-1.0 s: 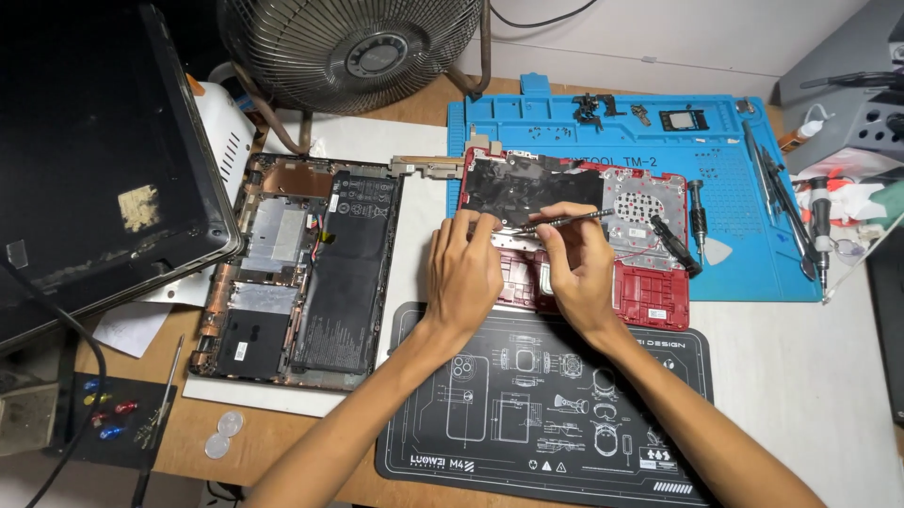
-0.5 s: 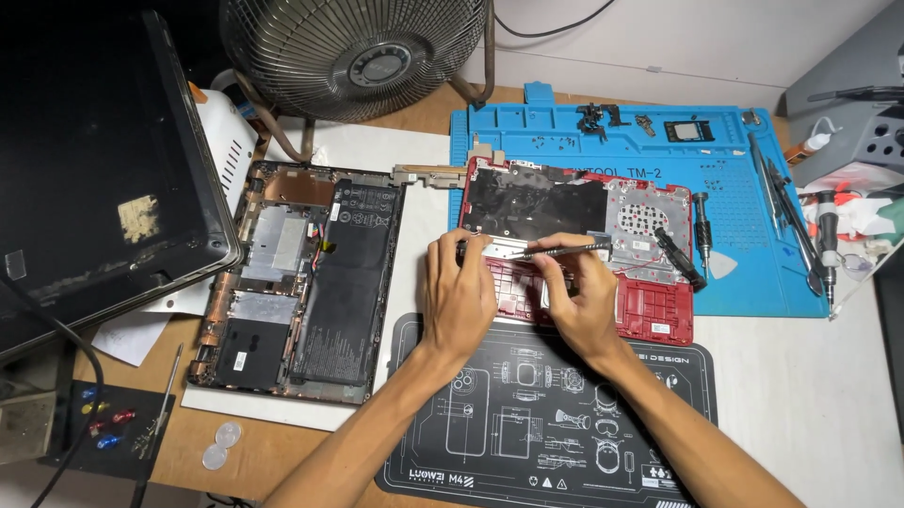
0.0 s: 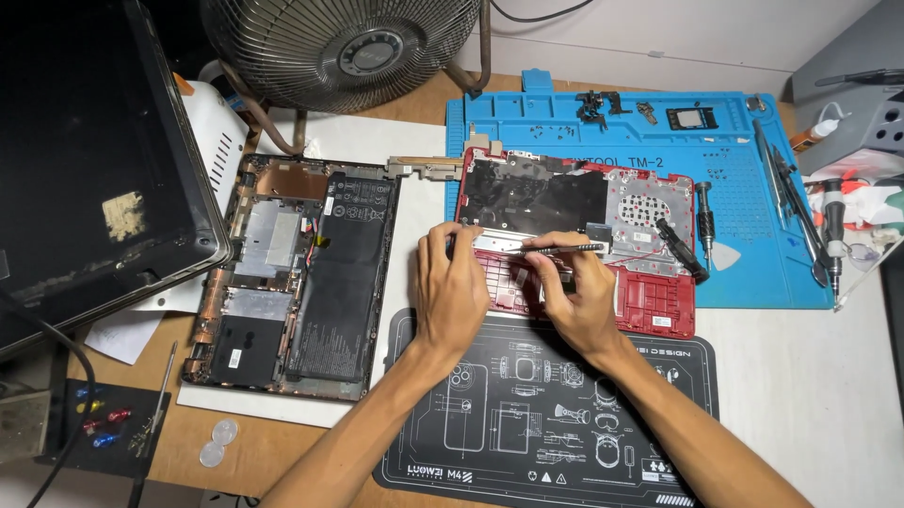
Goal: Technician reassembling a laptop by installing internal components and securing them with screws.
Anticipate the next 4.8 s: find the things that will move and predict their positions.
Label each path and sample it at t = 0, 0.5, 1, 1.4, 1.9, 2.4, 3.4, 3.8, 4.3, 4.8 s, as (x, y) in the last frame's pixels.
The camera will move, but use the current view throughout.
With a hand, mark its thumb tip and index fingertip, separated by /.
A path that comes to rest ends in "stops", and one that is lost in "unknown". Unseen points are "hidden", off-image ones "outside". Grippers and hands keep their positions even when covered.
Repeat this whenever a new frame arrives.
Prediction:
left hand: (462, 257)/(479, 237) (455, 261)/(476, 237) (461, 259)/(475, 256) (461, 258)/(475, 261) (462, 254)/(482, 264) (469, 259)/(490, 262) (472, 260)/(493, 260) (473, 259)/(493, 259) (477, 260)/(498, 259) (479, 262)/(499, 260)
right hand: (534, 253)/(538, 248) (526, 259)/(528, 252) (525, 260)/(526, 254) (523, 263)/(521, 258) (524, 261)/(522, 257) (526, 259)/(523, 256) (526, 260)/(527, 254) (528, 258)/(527, 252) (535, 255)/(536, 249) (535, 255)/(536, 249)

